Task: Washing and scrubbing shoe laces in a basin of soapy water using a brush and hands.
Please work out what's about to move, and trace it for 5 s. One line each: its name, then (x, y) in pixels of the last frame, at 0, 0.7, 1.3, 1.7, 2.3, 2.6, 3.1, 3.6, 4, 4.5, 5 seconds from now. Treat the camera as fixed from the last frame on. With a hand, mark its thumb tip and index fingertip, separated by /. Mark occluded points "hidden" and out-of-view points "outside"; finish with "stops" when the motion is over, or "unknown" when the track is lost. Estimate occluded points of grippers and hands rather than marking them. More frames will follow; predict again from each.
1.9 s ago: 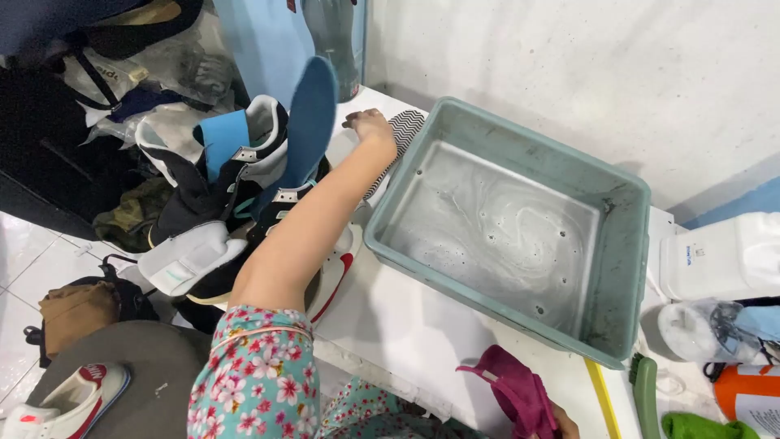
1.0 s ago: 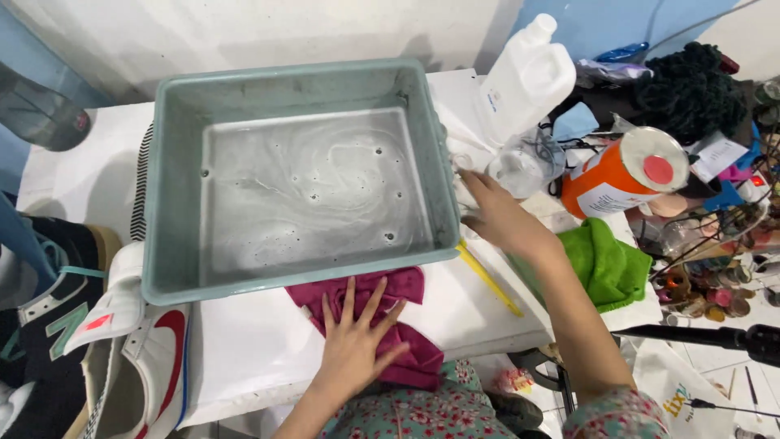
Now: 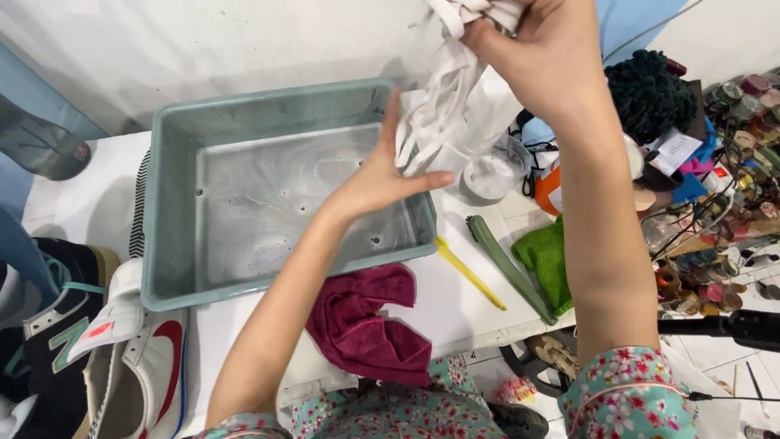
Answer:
bunch of white shoelaces: (448, 76) (322, 154) (294, 145) (324, 138) (289, 152) (310, 120) (317, 181) (347, 183) (336, 186) (345, 170) (356, 164)
left hand: (449, 177)/(391, 85) (346, 156)/(340, 127) (303, 143)/(310, 151) (329, 152)/(340, 138) (287, 155)/(293, 130) (304, 148)/(317, 146) (323, 198)/(301, 151) (365, 195)/(362, 148) (329, 214)/(337, 151) (386, 206)/(357, 144) (338, 171)/(353, 154)
right hand: (467, 19)/outside (370, 163)/(372, 66) (518, 275)/(510, 244) (529, 296)/(524, 274) (470, 289)/(463, 276) (466, 290)/(457, 281) (479, 302)/(470, 298) (482, 298)/(474, 292) (484, 302)/(477, 295) stops

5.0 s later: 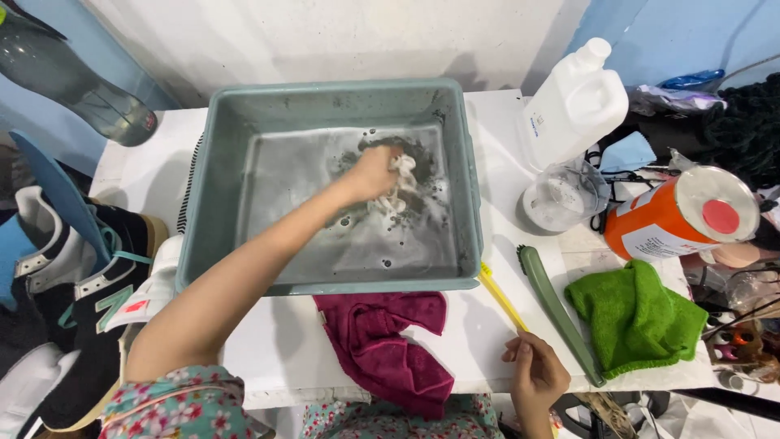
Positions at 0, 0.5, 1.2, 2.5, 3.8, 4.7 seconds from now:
bunch of white shoelaces: (402, 177) (349, 129) (346, 147) (356, 148) (336, 211) (335, 216)
yellow brush: (503, 300) (503, 300) (503, 300) (503, 300) (575, 196) (609, 180)
left hand: (385, 173)/(403, 156) (326, 109)/(339, 104) (326, 51)/(346, 64) (371, 110)/(381, 106) (311, 190)/(337, 173) (300, 193)/(331, 175)
right hand: (527, 343)/(519, 334) (534, 341)/(527, 330) (541, 342)/(534, 332) (374, 141)/(367, 129) (606, 184)/(608, 196) (655, 201)/(639, 180)

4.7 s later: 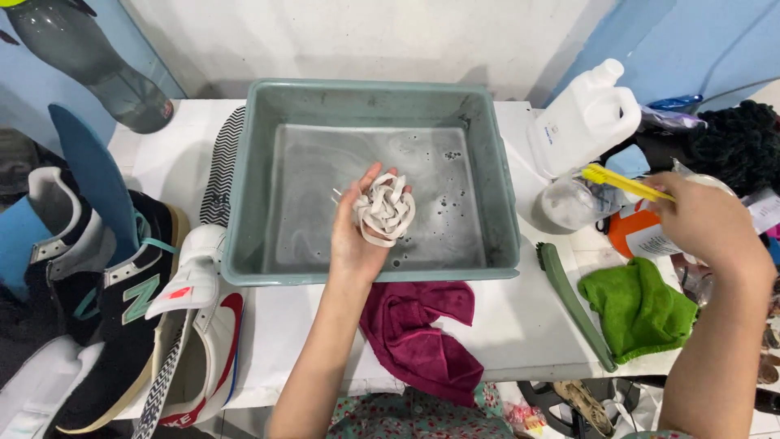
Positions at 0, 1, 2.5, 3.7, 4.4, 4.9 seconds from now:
bunch of white shoelaces: (384, 209) (366, 202) (367, 205) (377, 213) (383, 218) (370, 216)
yellow brush: (624, 184) (391, 220) (388, 226) (584, 194) (633, 185) (394, 252)
left hand: (355, 184)/(379, 169) (365, 177)/(366, 173) (363, 197)/(376, 174) (387, 212)/(376, 170) (343, 185)/(382, 170) (350, 191)/(368, 179)
right hand: (667, 203)/(650, 185) (413, 269)/(393, 231) (417, 274)/(399, 236) (605, 194)/(620, 200) (653, 208)/(655, 192) (419, 293)/(401, 257)

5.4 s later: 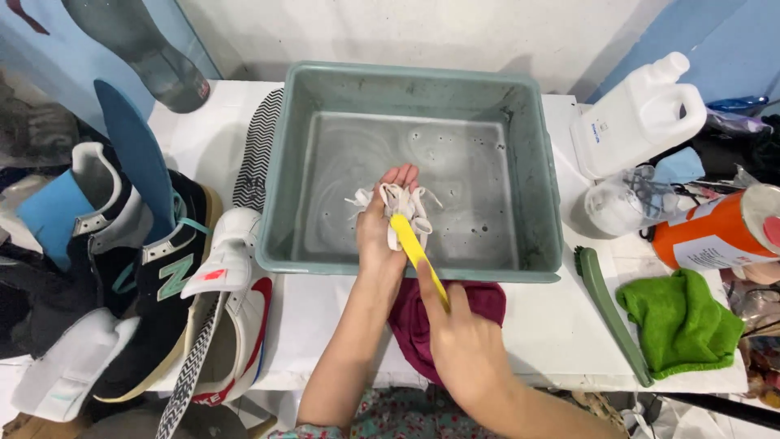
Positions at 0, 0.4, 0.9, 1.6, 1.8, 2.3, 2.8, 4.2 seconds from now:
bunch of white shoelaces: (400, 211) (398, 204) (397, 207) (389, 216) (395, 219) (402, 239) (402, 176) (256, 153)
yellow brush: (418, 256) (413, 252) (476, 225) (424, 269) (486, 251) (603, 282) (557, 322) (557, 322)
green brush: (612, 315) (612, 315) (612, 315) (612, 315) (612, 315) (612, 315) (609, 303) (692, 207)
left hand: (383, 184)/(397, 171) (385, 179)/(399, 167) (386, 181)/(403, 169) (369, 182)/(387, 170) (367, 181)/(386, 168) (374, 173)/(386, 208) (423, 198)/(404, 137) (326, 163)/(323, 143)
right hand: (451, 316)/(423, 266) (443, 301)/(420, 257) (510, 278)/(495, 233) (444, 325)/(428, 281) (504, 299)/(492, 259) (612, 309)/(604, 301) (595, 332)/(610, 318) (705, 227)/(707, 215)

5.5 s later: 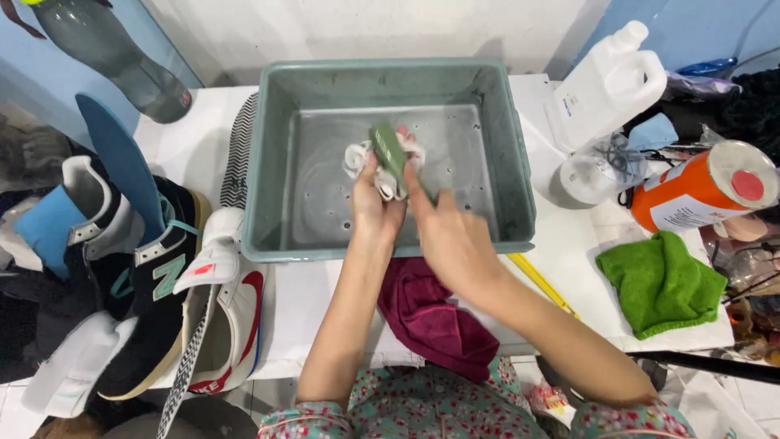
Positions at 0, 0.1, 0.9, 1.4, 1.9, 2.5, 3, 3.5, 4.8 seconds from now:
green brush: (400, 165) (403, 167) (392, 176) (394, 222) (460, 145) (452, 141) (405, 116) outside (674, 155)
left hand: (370, 155)/(387, 138) (373, 151)/(392, 140) (378, 143)/(391, 142) (373, 129)/(389, 134) (376, 139)/(393, 131) (392, 141)/(400, 149) (364, 132)/(406, 139) (406, 156)/(404, 134) (368, 139)/(379, 135)
right hand: (419, 225)/(407, 187) (422, 210)/(409, 171) (419, 208)/(418, 167) (416, 259)/(412, 220) (463, 164)/(461, 137) (426, 177)/(431, 170) (411, 166)/(421, 161) (726, 191)/(730, 180) (670, 186)/(667, 150)

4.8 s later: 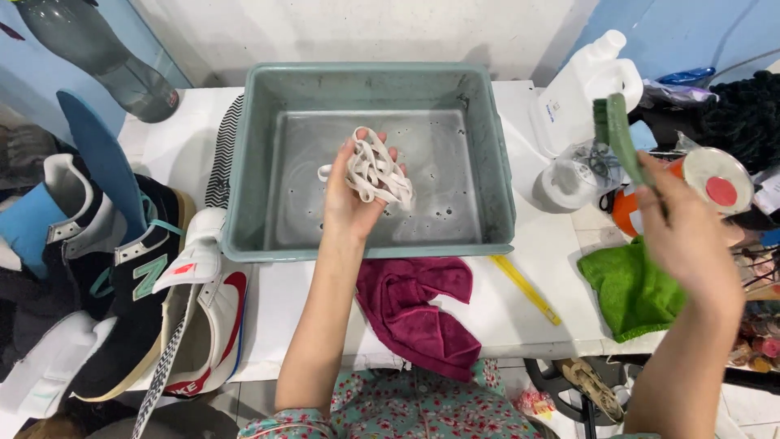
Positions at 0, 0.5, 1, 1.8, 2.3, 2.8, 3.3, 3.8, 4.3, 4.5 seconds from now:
bunch of white shoelaces: (374, 171) (351, 171) (353, 166) (355, 156) (370, 172) (366, 161) (365, 160) (376, 172) (391, 148) (370, 153)
green brush: (626, 154) (383, 197) (377, 206) (375, 209) (414, 153) (373, 191) (376, 216) (401, 140) (431, 131) (456, 121)
left hand: (353, 139)/(364, 136) (352, 154)/(359, 136) (352, 144)/(362, 137) (351, 144)/(368, 138) (368, 148)/(382, 137) (355, 145)/(371, 143) (346, 143)/(369, 126) (360, 144)/(381, 134) (371, 113)/(400, 98) (370, 135)/(375, 124)
right hand: (644, 190)/(642, 155) (403, 240)/(391, 202) (404, 257)/(392, 221) (395, 260)/(388, 220) (425, 183)/(416, 153) (390, 235)/(384, 199) (390, 269)/(385, 228) (409, 172)/(411, 140) (395, 186)/(406, 169) (436, 163)/(435, 147)

